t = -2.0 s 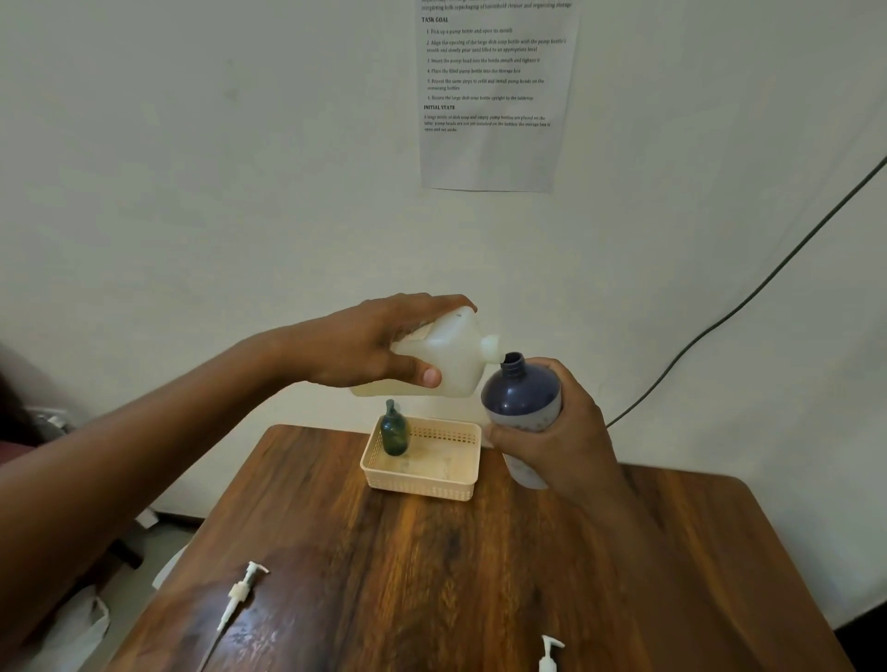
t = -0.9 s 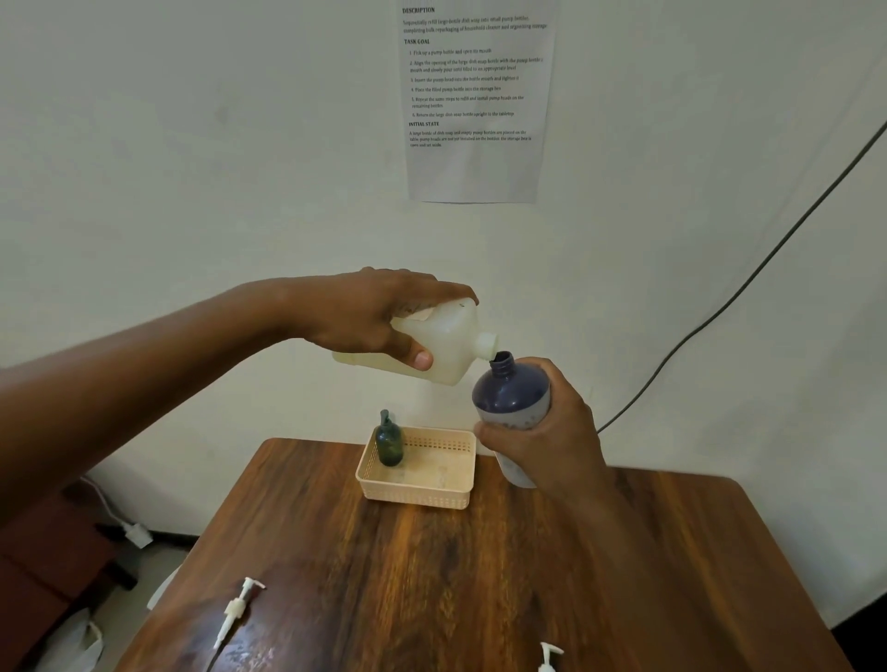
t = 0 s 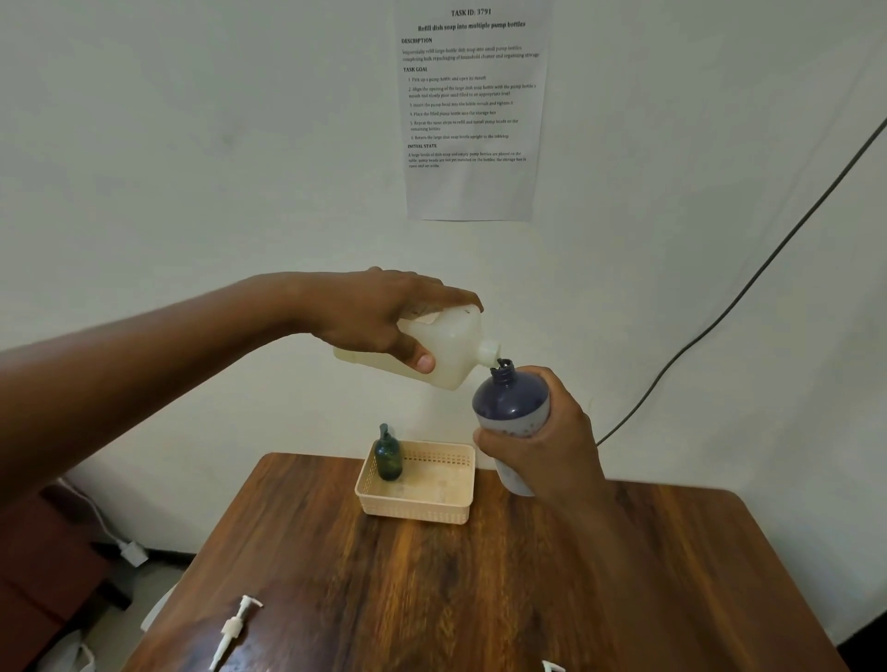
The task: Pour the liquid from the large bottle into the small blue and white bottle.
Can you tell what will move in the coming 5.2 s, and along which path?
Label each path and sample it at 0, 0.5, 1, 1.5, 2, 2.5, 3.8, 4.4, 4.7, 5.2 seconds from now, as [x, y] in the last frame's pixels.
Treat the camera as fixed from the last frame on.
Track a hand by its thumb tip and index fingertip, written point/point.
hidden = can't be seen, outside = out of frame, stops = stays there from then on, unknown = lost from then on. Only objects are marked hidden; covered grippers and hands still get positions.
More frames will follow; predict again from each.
large translucent white bottle: [420, 346] [421, 343] [419, 340] [418, 339] [415, 334] [413, 329] [408, 324] [408, 320] stops
left hand: [436, 362]/[477, 297] [441, 363]/[479, 299] [438, 361]/[476, 293] [434, 358]/[478, 293] [435, 360]/[477, 293] [427, 353]/[473, 286] [428, 350]/[473, 285] [425, 343]/[473, 278] stops
right hand: [469, 424]/[510, 377] [469, 425]/[510, 375] [473, 424]/[513, 372] [479, 424]/[515, 373] [472, 425]/[508, 369] [471, 422]/[509, 364] stops

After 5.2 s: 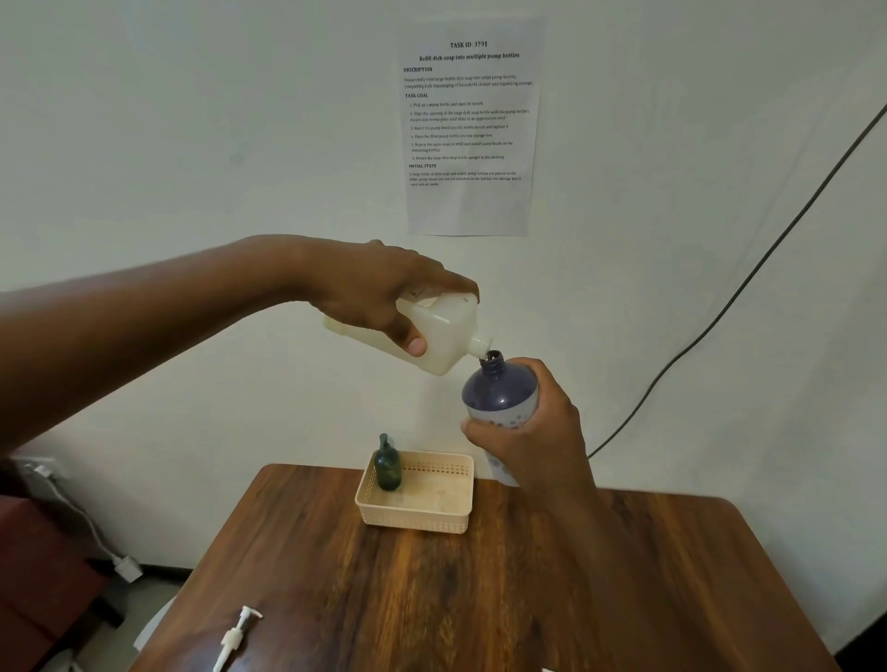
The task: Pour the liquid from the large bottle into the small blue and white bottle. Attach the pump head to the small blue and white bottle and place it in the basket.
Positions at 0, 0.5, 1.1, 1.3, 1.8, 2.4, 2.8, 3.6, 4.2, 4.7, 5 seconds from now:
large translucent white bottle: [410, 324] [410, 322] [411, 320] [411, 321] [410, 320] [409, 319] [405, 318] [366, 404] [315, 532] [291, 615] [283, 636]
small blue and white bottle: [502, 414] [501, 414] [501, 413] [501, 414] [498, 413] [496, 415] [492, 413] [467, 416] [386, 502] [350, 542] [343, 555]
left hand: [428, 349]/[476, 290] [428, 349]/[478, 290] [428, 344]/[480, 287] [426, 344]/[480, 288] [425, 343]/[479, 286] [422, 344]/[478, 293] [421, 343]/[475, 289] [381, 409]/[396, 351] [304, 548]/[310, 490] [267, 641]/[278, 587] [259, 669]/[269, 614]
right hand: [470, 417]/[502, 367] [461, 412]/[503, 367] [463, 414]/[505, 369] [462, 415]/[502, 369] [461, 413]/[496, 376] [457, 416]/[491, 385] [446, 420]/[483, 372] [427, 419]/[470, 368] [350, 521]/[389, 457] [314, 562]/[358, 495] [308, 577]/[354, 509]

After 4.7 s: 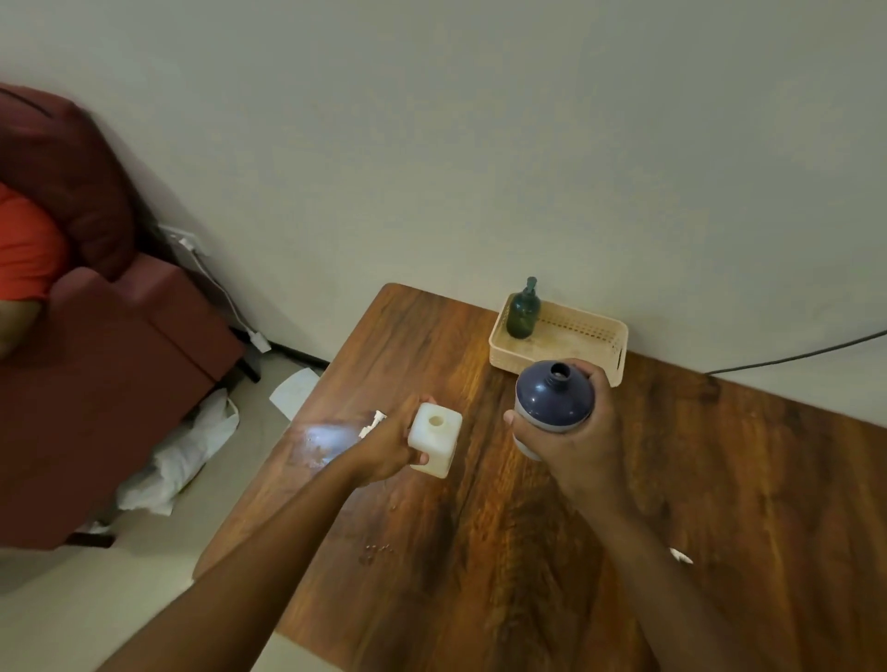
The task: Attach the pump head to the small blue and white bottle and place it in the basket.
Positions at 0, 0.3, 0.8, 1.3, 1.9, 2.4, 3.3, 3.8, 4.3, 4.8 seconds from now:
large translucent white bottle: [435, 439] [422, 452] [422, 454] [420, 455] [420, 455] [420, 455] [420, 455] hidden hidden hidden
small blue and white bottle: [550, 407] [530, 415] [550, 416] [711, 469] outside [880, 590] [788, 320] [778, 226] [787, 231] [789, 238]
white pump head with shorter tube: [681, 557] [681, 557] [681, 557] [681, 557] [681, 557] [678, 573] [628, 278] outside outside outside
left hand: [418, 459]/[427, 413] [406, 475]/[415, 432] [426, 477]/[421, 414] [586, 461]/[568, 391] [696, 567]/[683, 506] [684, 570]/[687, 558] [634, 282]/[643, 250] outside outside outside
right hand: [504, 418]/[564, 355] [487, 426]/[546, 367] [506, 427]/[565, 373] [658, 464]/[726, 426] [820, 562]/outside [810, 576]/outside [731, 312]/[800, 261] [727, 202]/[796, 149] [733, 215]/[789, 161] [738, 222]/[800, 177]

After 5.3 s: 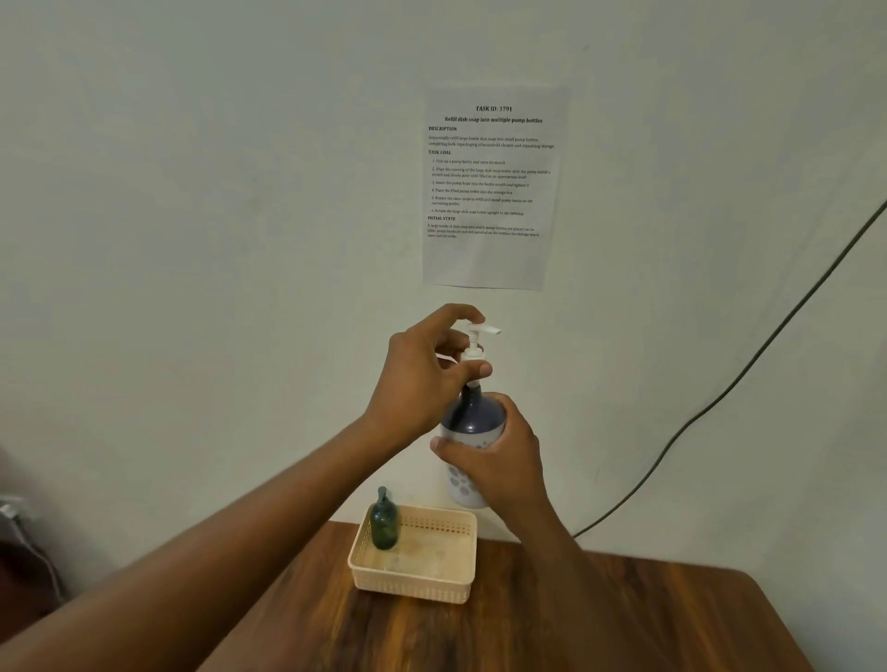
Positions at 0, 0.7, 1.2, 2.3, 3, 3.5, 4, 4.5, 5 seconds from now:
small blue and white bottle: [473, 445] [478, 445] [487, 445] [488, 437] [491, 436] [492, 450] [497, 448] [490, 460] [468, 472]
white pump head with shorter tube: [473, 356] [474, 380] [483, 381] [491, 370] [493, 366] [496, 376] [501, 378] [489, 387] [474, 409]
left hand: [488, 358]/[482, 316] [488, 384]/[481, 344] [498, 389]/[491, 351] [488, 383]/[487, 303] [514, 375]/[485, 305] [507, 387]/[486, 320] [501, 382]/[488, 311] [502, 404]/[494, 327] [470, 417]/[483, 344]
right hand: [437, 433]/[475, 396] [445, 435]/[472, 405] [455, 438]/[474, 404] [452, 420]/[491, 383] [454, 418]/[493, 379] [458, 436]/[490, 396] [461, 434]/[491, 387] [451, 452]/[484, 405] [454, 481]/[458, 414]

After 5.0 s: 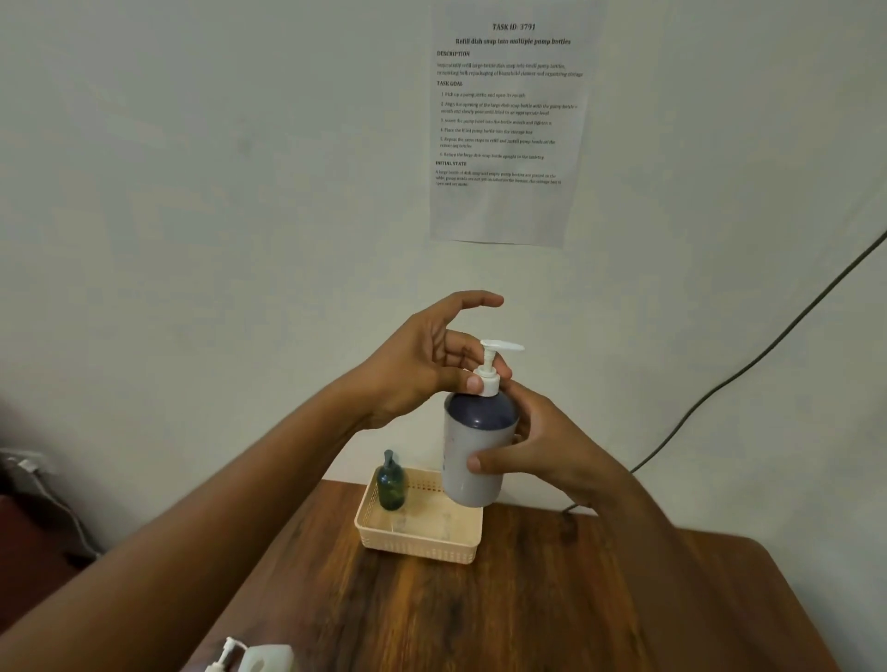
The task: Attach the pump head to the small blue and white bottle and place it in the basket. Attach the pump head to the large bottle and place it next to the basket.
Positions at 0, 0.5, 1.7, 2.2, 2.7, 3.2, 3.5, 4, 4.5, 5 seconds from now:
large translucent white bottle: [268, 660] [268, 660] [268, 660] [268, 660] [268, 660] [268, 660] [268, 660] outside [283, 665] [346, 639]
small blue and white bottle: [478, 445] [450, 437] [422, 479] [420, 484] [422, 493] stops
white pump head with shorter tube: [486, 377] [453, 392] [424, 465] stops
white pump head with long tube: [218, 664] [218, 664] [218, 664] [218, 664] [218, 664] [218, 664] [218, 664] [202, 664] [223, 652] [282, 605]
left hand: [481, 385]/[497, 304] [414, 384]/[399, 346] [386, 468]/[374, 438] [375, 471]/[364, 443] [350, 487]/[334, 457] [274, 550]/[249, 512] [222, 600]/[198, 565] [224, 649]/[206, 597] [224, 658]/[240, 632] [293, 611]/[302, 582]
right hand: [463, 454]/[467, 381] [414, 435]/[459, 392] [399, 487]/[427, 462] [394, 494]/[426, 468] [380, 503]/[420, 461] [256, 644]/[310, 525] outside/[267, 590] outside/[265, 640] outside/[291, 622] [321, 669]/[358, 592]

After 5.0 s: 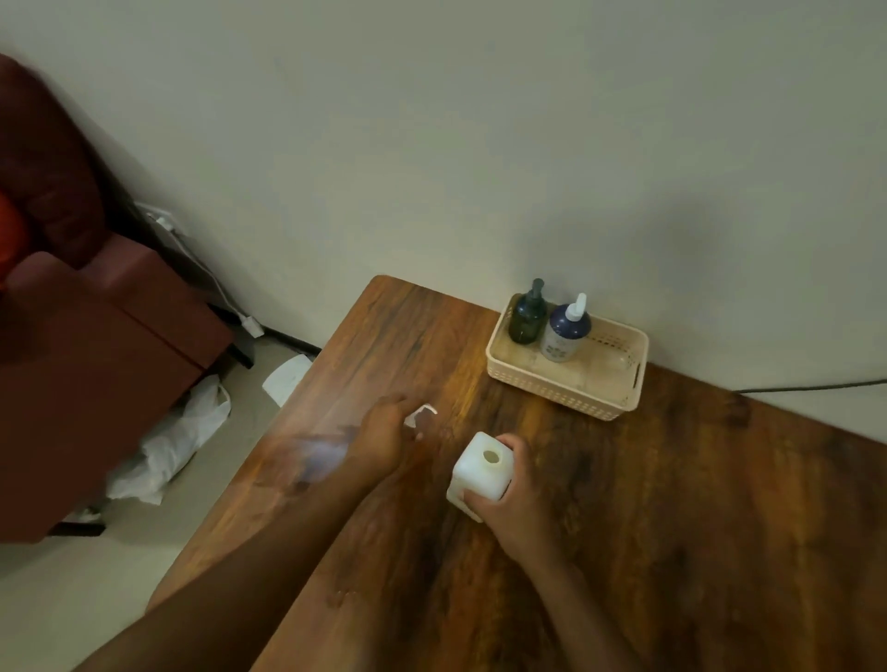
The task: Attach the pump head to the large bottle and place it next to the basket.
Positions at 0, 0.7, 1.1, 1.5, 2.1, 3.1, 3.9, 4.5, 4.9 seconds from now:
large translucent white bottle: [481, 475] [715, 473] [778, 471] [793, 469] [844, 412] [862, 408] outside outside outside
white pump head with long tube: [412, 421] [875, 263] hidden hidden outside outside outside outside hidden
left hand: [422, 430]/[432, 405] [844, 280]/outside outside outside outside outside outside outside outside
right hand: [456, 497]/[498, 436] [709, 489]/[780, 414] [763, 498]/[871, 408] [783, 494]/[882, 395] [851, 411]/outside [882, 396]/outside outside outside outside

